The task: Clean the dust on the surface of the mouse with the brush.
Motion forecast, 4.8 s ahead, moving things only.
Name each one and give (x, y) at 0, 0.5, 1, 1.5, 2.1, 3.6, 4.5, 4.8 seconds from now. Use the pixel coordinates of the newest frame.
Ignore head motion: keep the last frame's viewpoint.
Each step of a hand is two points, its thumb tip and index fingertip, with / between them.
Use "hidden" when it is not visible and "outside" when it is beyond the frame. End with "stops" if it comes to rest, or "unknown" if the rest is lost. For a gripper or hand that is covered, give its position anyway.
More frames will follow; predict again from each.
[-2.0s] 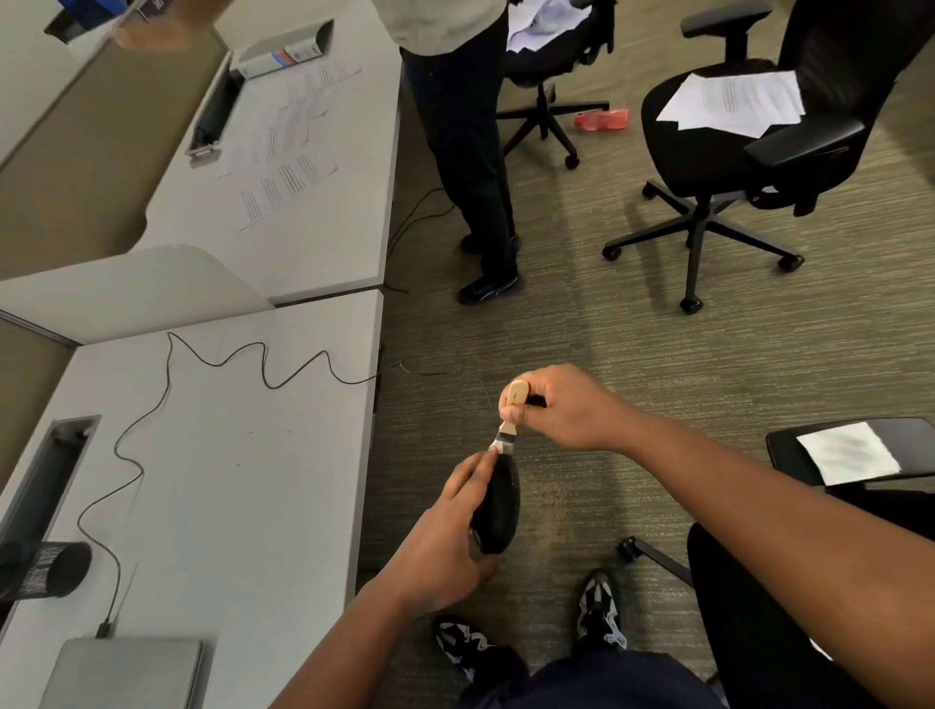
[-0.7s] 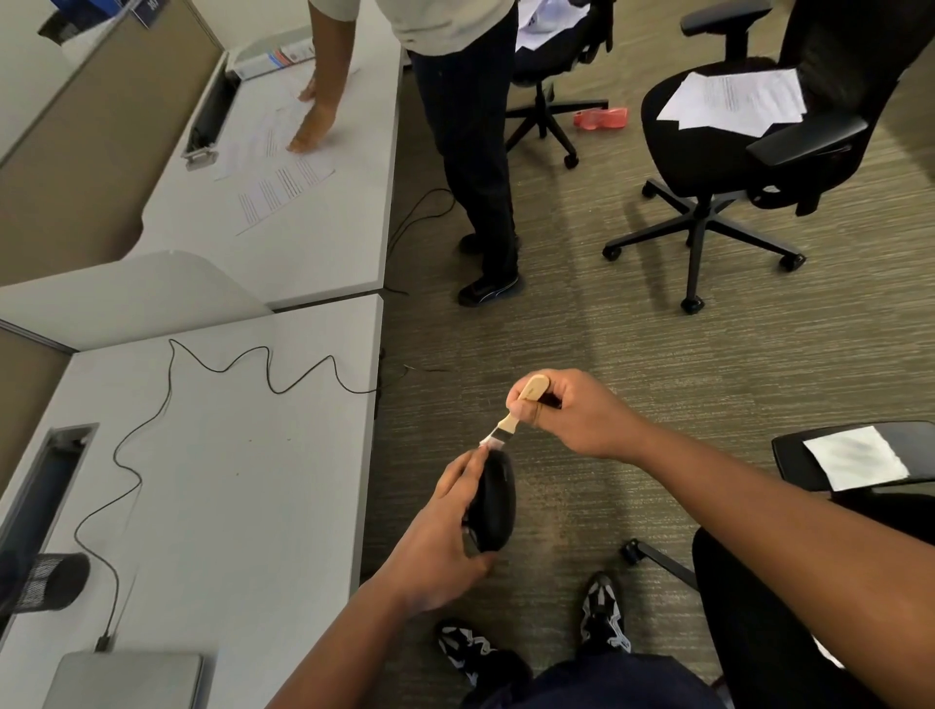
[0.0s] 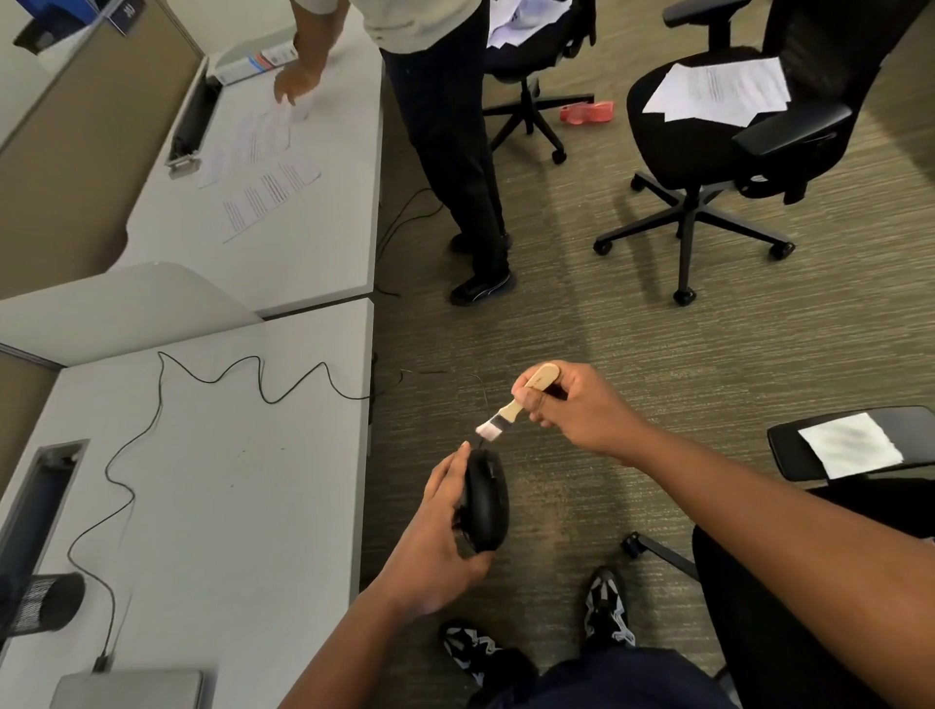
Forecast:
small wooden-handled brush: (519, 402) (524, 412) (535, 402) (522, 434) (514, 429) (507, 449) (522, 452) (530, 448)
left hand: (501, 563)/(470, 445) (503, 566)/(477, 448) (502, 564)/(462, 446) (496, 555)/(451, 445) (494, 554)/(462, 451) (495, 561)/(461, 458) (493, 552)/(452, 451) (496, 553)/(453, 450)
right hand: (517, 393)/(513, 395) (525, 407)/(520, 413) (537, 380)/(534, 388) (504, 422)/(517, 425) (500, 427)/(517, 426) (489, 452)/(507, 448) (519, 450)/(519, 454) (527, 445)/(527, 450)

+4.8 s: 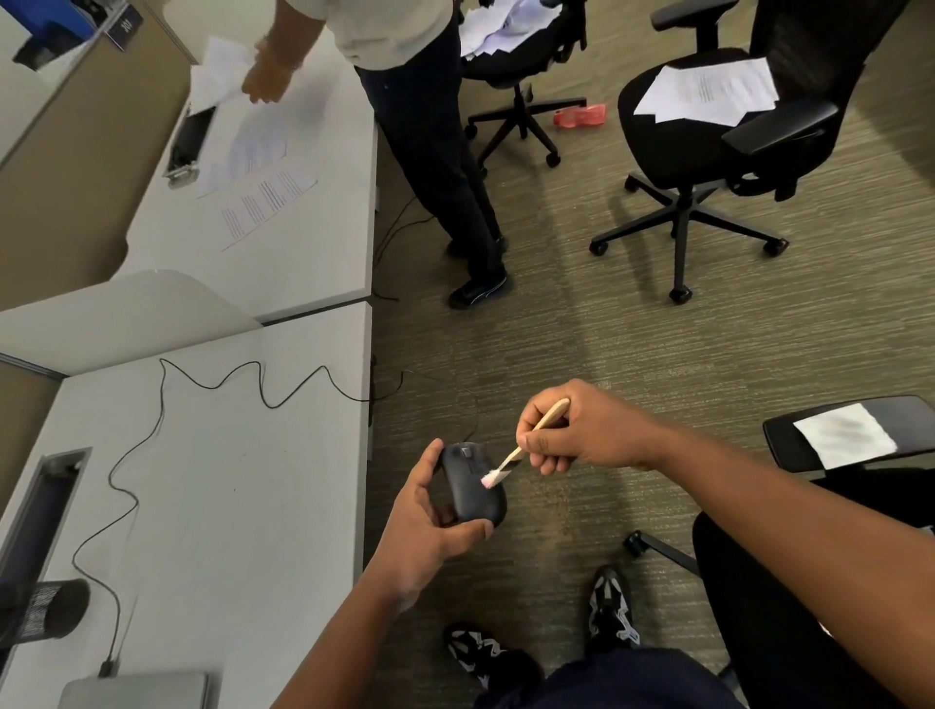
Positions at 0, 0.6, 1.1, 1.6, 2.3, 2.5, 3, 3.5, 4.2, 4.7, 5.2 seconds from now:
black wired computer mouse: (473, 485) (464, 479) (470, 484) (487, 493) (493, 501) (494, 502) (496, 498) (493, 496) (488, 496) (484, 492) (473, 483)
small wooden-handled brush: (526, 441) (525, 438) (519, 434) (526, 416) (516, 432) (510, 432) (511, 414) (510, 432) (513, 430) (509, 427) (500, 418)
left hand: (495, 546)/(452, 446) (486, 541)/(444, 439) (489, 548)/(457, 444) (498, 558)/(469, 453) (511, 563)/(475, 448) (511, 564)/(476, 449) (517, 559)/(478, 443) (515, 557)/(473, 442) (512, 553)/(467, 442) (508, 550)/(466, 439) (500, 539)/(452, 430)
right hand: (523, 439)/(523, 443) (529, 449)/(522, 438) (522, 437)/(518, 432) (524, 430)/(524, 416) (505, 429)/(510, 433) (497, 434)/(504, 439) (501, 420)/(502, 419) (508, 429)/(504, 440) (512, 421)/(508, 433) (507, 422)/(501, 431) (500, 418)/(493, 419)

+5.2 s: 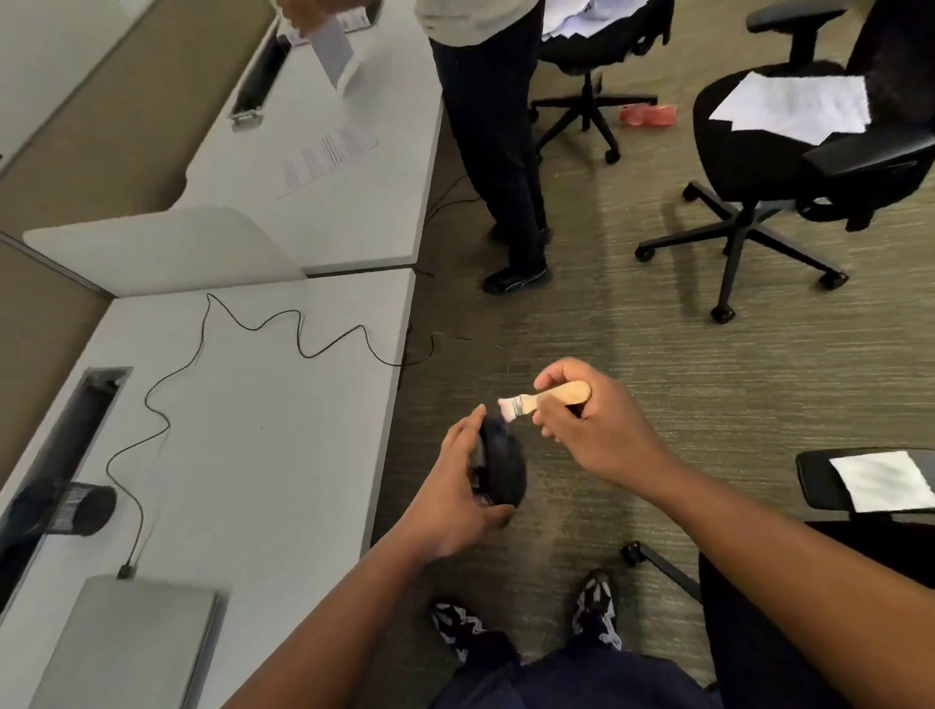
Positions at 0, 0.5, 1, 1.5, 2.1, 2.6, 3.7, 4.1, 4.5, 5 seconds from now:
left hand: (520, 519)/(487, 406) (506, 518)/(471, 405) (507, 525)/(473, 415) (504, 528)/(481, 415) (504, 534)/(492, 420) (504, 534)/(495, 422) (502, 531)/(492, 418) (497, 523)/(477, 413) (498, 516)/(470, 408) (503, 518)/(475, 416)
right hand: (543, 400)/(537, 399) (534, 411)/(527, 409) (543, 420)/(536, 416) (541, 379)/(538, 387) (529, 387)/(533, 395) (536, 384)/(533, 392) (547, 386)/(542, 392) (553, 384)/(546, 382) (551, 417)/(539, 414) (535, 407)/(535, 399)

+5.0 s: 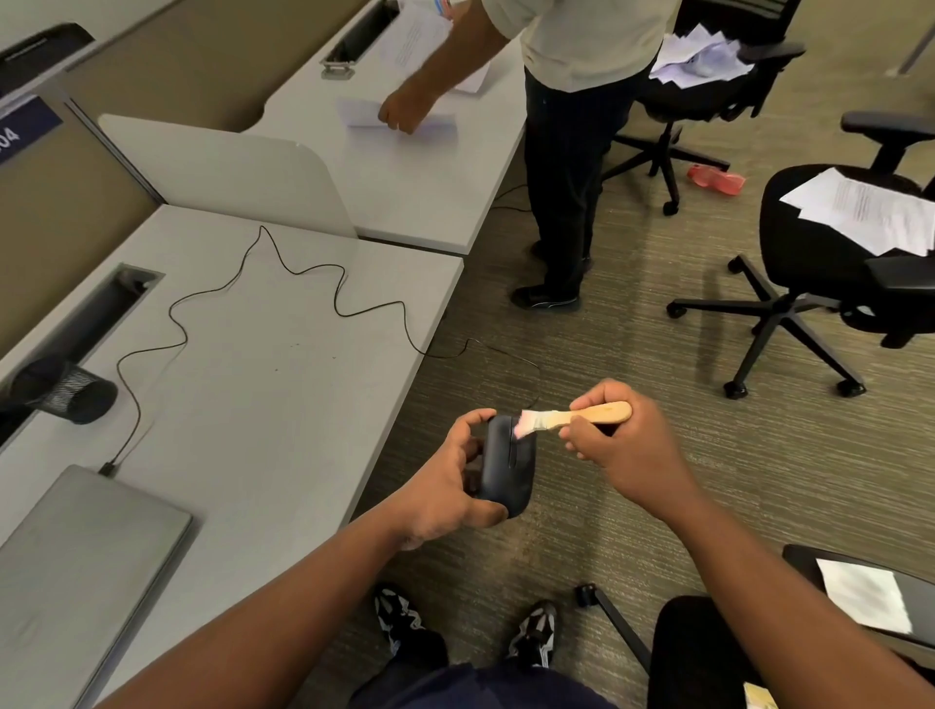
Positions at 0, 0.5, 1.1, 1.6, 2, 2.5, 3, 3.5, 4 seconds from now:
small wooden-handled brush: (573, 418) (567, 443) (555, 458) (548, 456) (548, 438) (557, 434) (553, 433) (553, 436) (557, 420)
right hand: (568, 425)/(571, 417) (570, 448)/(565, 447) (556, 454)/(547, 461) (550, 454)/(537, 460) (546, 443)/(534, 448) (554, 449)/(546, 443) (546, 443)/(543, 442) (544, 446)/(541, 447) (555, 428)/(544, 422)

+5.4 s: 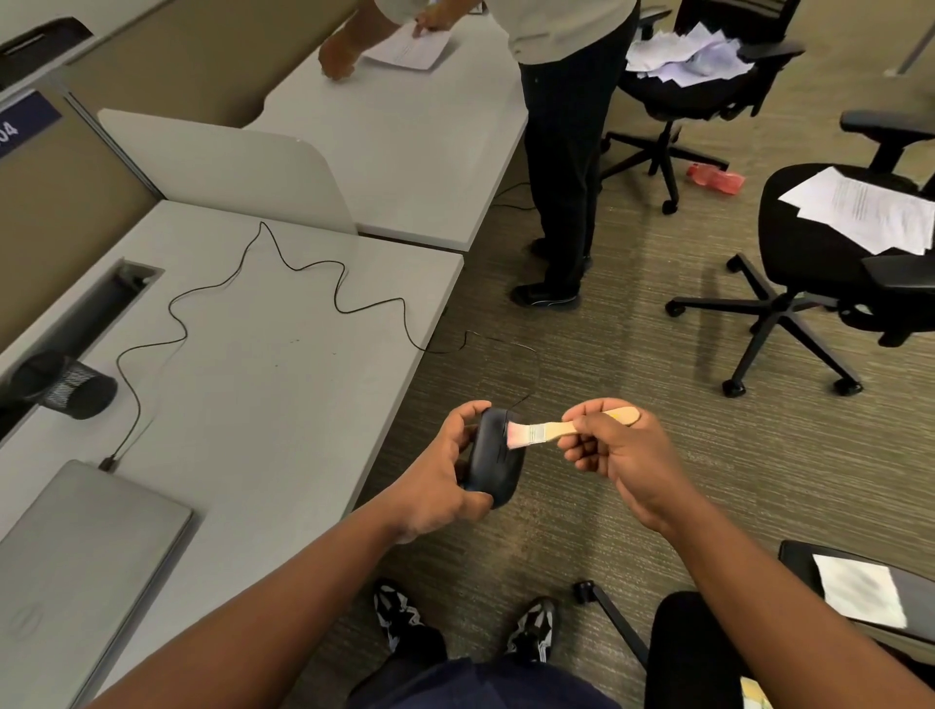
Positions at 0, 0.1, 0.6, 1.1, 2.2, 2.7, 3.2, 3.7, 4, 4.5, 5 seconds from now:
black wired computer mouse: (495, 458) (494, 457) (494, 453) (498, 445) (498, 445) (497, 443) (491, 440) stops
small wooden-handled brush: (573, 427) (579, 428) (580, 433) (568, 442) (565, 429) (549, 437) (559, 432) (548, 426) (552, 416) (556, 416) (556, 457)
left hand: (493, 515)/(495, 410) (493, 512)/(493, 408) (494, 505)/(487, 406) (499, 496)/(484, 404) (505, 493)/(481, 404) (507, 492)/(481, 403) (504, 490)/(479, 396) (506, 485)/(481, 390) (504, 484)/(481, 390) (503, 475)/(478, 378) (479, 434)/(487, 395)
right hand: (580, 423)/(564, 422) (587, 422)/(572, 421) (583, 429)/(568, 431) (574, 436)/(561, 440) (570, 426)/(555, 427) (550, 436)/(538, 439) (556, 435)/(543, 438) (549, 433)/(535, 435) (553, 420)/(537, 416) (551, 425)/(540, 421) (548, 469)/(548, 471)

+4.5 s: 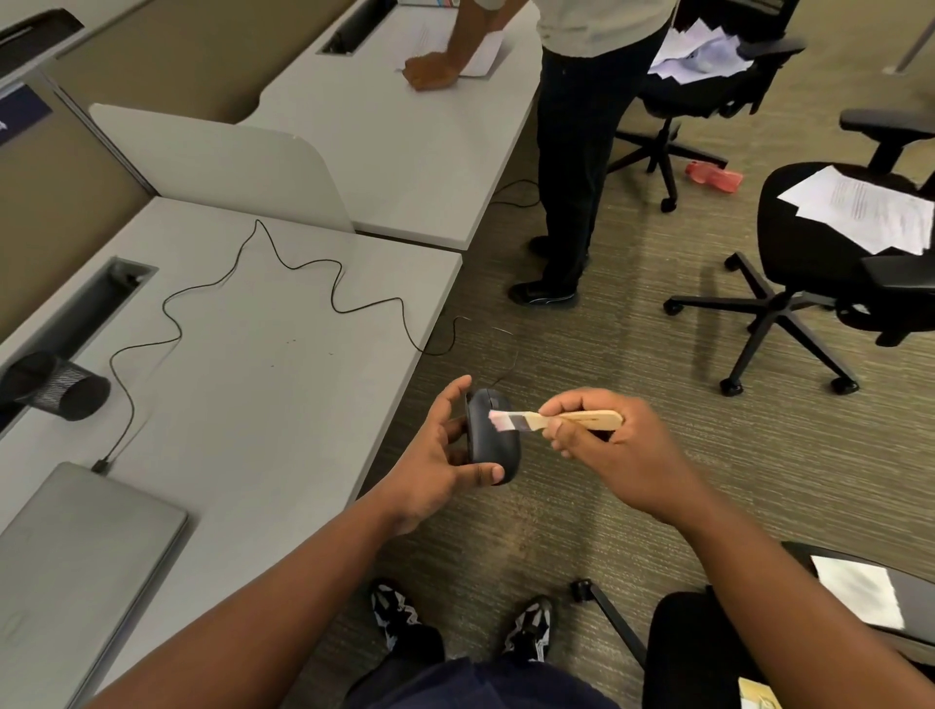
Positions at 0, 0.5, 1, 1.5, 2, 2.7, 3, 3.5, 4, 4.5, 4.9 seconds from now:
black wired computer mouse: (494, 434) (492, 437) (487, 428) (478, 435) (482, 432) (478, 422) (476, 419) (482, 425) (488, 429) (484, 429) (489, 442)
small wooden-handled brush: (557, 421) (557, 463) (535, 464) (560, 453) (562, 439) (556, 458) (569, 437) (565, 419) (563, 417) (551, 441) (574, 401)
left hand: (502, 479)/(477, 381) (478, 437)/(486, 398) (471, 428)/(475, 394) (466, 435)/(461, 393) (471, 434)/(443, 386) (465, 420)/(450, 388) (463, 416)/(466, 395) (468, 418)/(479, 401) (475, 425)/(492, 406) (469, 425)/(488, 412) (474, 439)/(496, 411)
right hand: (551, 430)/(540, 427) (548, 475)/(548, 477) (527, 476)/(518, 471) (554, 461)/(552, 449) (551, 447)/(548, 452) (552, 463)/(546, 467) (563, 446)/(559, 442) (565, 421)/(560, 415) (560, 426)/(551, 421) (547, 436)/(543, 441) (569, 409)/(561, 401)

